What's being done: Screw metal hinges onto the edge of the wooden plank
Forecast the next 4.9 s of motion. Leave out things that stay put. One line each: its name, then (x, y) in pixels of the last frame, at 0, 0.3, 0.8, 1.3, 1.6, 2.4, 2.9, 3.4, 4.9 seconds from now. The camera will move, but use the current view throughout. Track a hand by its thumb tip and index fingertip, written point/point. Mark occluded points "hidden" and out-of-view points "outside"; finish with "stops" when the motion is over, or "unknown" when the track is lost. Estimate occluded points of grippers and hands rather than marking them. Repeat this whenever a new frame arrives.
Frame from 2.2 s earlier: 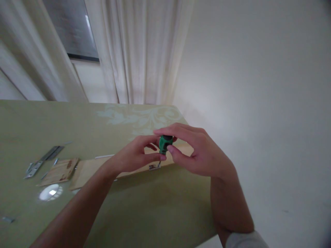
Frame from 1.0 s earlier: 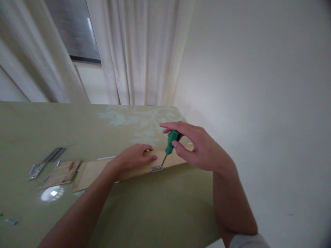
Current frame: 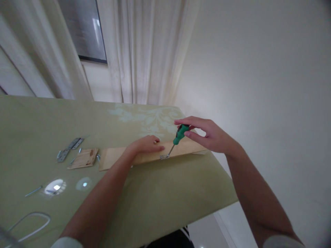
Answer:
right hand: (185, 134)/(174, 123) (179, 138)/(177, 129) (177, 133)/(182, 129) (181, 142)/(183, 133) (183, 143)/(186, 132) (180, 145)/(180, 133) (174, 144)/(173, 134) (173, 139)/(174, 132) (179, 139)/(180, 132)

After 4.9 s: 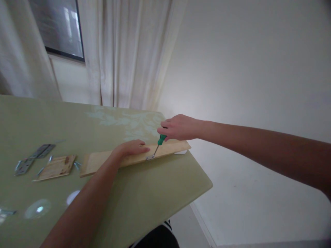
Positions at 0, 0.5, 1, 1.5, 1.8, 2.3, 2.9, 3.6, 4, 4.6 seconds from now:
right hand: (164, 140)/(164, 134) (164, 139)/(164, 136) (160, 139)/(163, 136) (164, 142)/(170, 139) (171, 143)/(167, 140) (169, 145)/(166, 144) (167, 144)/(167, 142) (164, 143)/(167, 137) (162, 137)/(169, 135) (164, 144)/(162, 137)

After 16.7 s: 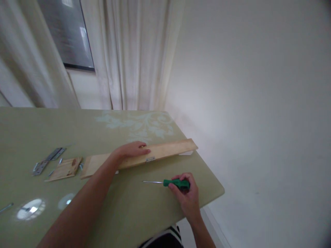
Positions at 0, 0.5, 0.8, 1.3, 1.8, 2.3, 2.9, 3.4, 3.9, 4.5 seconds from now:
green-handled screwdriver: (168, 183) (167, 187) (169, 156) (174, 132) (174, 134) (173, 144) (173, 150) (178, 146) (179, 145) (176, 146)
left hand: (150, 151)/(148, 149) (142, 150)/(139, 154) (128, 172)/(119, 184) (131, 178)/(121, 193) (136, 183)/(128, 197) (136, 183)/(127, 197) (133, 170)/(135, 166) (145, 164)/(145, 159) (151, 162)/(150, 163) (147, 156)/(146, 155)
right hand: (171, 181)/(180, 179) (172, 183)/(179, 178) (178, 147)/(179, 149) (174, 135)/(175, 133) (176, 139)/(176, 136) (181, 140)/(176, 144) (179, 138)/(177, 145) (187, 137)/(180, 143) (188, 137)/(182, 144) (185, 137)/(183, 137)

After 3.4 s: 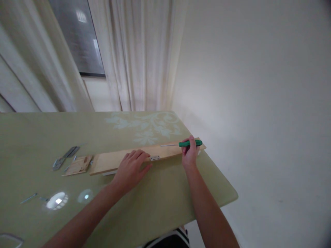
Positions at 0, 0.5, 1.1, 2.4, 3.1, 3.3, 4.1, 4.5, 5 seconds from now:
green-handled screwdriver: (183, 145) (184, 145) (181, 145) (176, 148) (159, 135) (152, 133) (153, 136) stops
left hand: (150, 163)/(150, 158) (156, 162)/(155, 162) (152, 155)/(150, 154) (153, 148)/(150, 150) (152, 147)/(149, 150) (152, 147)/(149, 150) stops
right hand: (192, 135)/(185, 142) (193, 136)/(187, 143) (190, 135)/(188, 135) (186, 136)/(184, 143) (157, 125)/(164, 127) (145, 124)/(153, 127) (145, 137)/(152, 136) (145, 135)/(153, 136) (148, 140)/(151, 134)

